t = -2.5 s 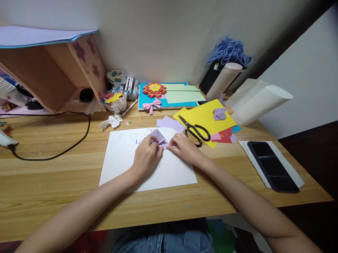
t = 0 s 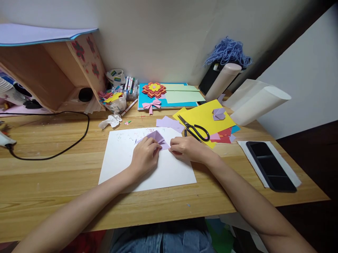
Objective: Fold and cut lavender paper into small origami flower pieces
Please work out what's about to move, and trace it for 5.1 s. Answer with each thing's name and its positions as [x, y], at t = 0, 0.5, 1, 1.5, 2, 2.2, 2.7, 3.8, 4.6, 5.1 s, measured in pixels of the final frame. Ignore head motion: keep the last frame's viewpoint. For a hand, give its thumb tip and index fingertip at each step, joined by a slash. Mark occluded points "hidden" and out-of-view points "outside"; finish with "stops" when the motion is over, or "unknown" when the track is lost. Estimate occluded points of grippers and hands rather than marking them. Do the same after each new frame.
left hand: [159, 148]/[161, 149] [158, 148]/[162, 149] [163, 153]/[163, 152] [163, 157]/[164, 155] [159, 150]/[156, 152] [156, 149]/[152, 148] [155, 149]/[149, 149] [153, 155]/[153, 153] [153, 152]/[154, 153] [153, 152]/[154, 153]
right hand: [173, 149]/[177, 154] [174, 148]/[174, 153] [168, 149]/[164, 150] [169, 143]/[162, 142] [168, 148]/[164, 148] [167, 150]/[162, 149] [166, 151]/[161, 152] [163, 157]/[158, 160] [160, 151]/[160, 151] [160, 149]/[161, 150]

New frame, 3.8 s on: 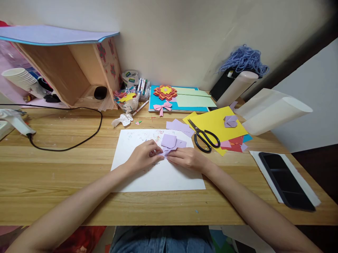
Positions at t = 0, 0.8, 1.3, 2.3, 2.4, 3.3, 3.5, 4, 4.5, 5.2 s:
left hand: [162, 156]/[163, 154] [163, 153]/[164, 154] [163, 153]/[163, 154] [159, 153]/[163, 153] [161, 152]/[163, 153] [163, 152]/[162, 153] [161, 153]/[163, 152] [157, 151]/[163, 153] stops
right hand: [173, 159]/[167, 161] [170, 153]/[170, 153] [170, 151]/[170, 152] [169, 151]/[171, 152] [169, 150]/[171, 152] [169, 150]/[171, 152] [169, 151]/[169, 152] [169, 154]/[164, 155] [167, 156]/[161, 156] [162, 156]/[161, 156]

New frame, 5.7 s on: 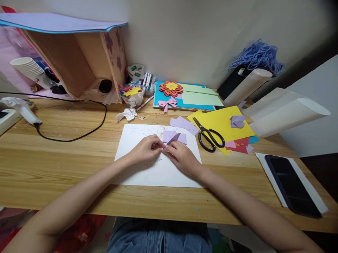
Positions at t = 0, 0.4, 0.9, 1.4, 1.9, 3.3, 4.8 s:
right hand: [165, 153]/[164, 153] [167, 154]/[164, 154] [172, 155]/[169, 155] [178, 153]/[175, 154] [180, 153]/[177, 155] [179, 152]/[176, 155] [177, 152]/[174, 154]

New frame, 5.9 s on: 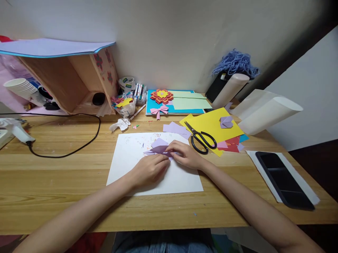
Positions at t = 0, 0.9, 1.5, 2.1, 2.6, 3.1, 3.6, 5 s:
left hand: [165, 167]/[171, 164] [169, 159]/[168, 160] [169, 158]/[168, 159] [167, 153]/[166, 156] [167, 153]/[164, 155] [166, 153]/[164, 155] [166, 152]/[165, 152] [166, 153]/[167, 155]
right hand: [172, 153]/[166, 153] [175, 156]/[173, 158] [175, 154]/[175, 155] [176, 152]/[178, 153] [175, 152]/[178, 153] [175, 152]/[178, 154] [179, 151]/[181, 153] unknown

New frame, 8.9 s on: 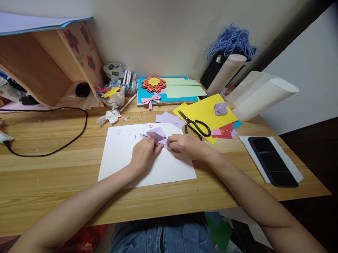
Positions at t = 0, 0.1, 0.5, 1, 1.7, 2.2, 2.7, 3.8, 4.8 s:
left hand: [161, 145]/[156, 148] [161, 145]/[156, 148] [160, 145]/[156, 148] [160, 145]/[156, 145] [158, 145]/[158, 146] [158, 145]/[158, 146] [157, 145]/[158, 146] [158, 151]/[156, 148] [147, 149]/[151, 147]
right hand: [171, 148]/[172, 154] [173, 148]/[172, 155] [177, 149]/[176, 156] [173, 148]/[170, 152] [170, 149]/[170, 152] [170, 150]/[168, 152] [173, 144]/[167, 147] [166, 148]/[159, 147] [159, 153]/[156, 154]

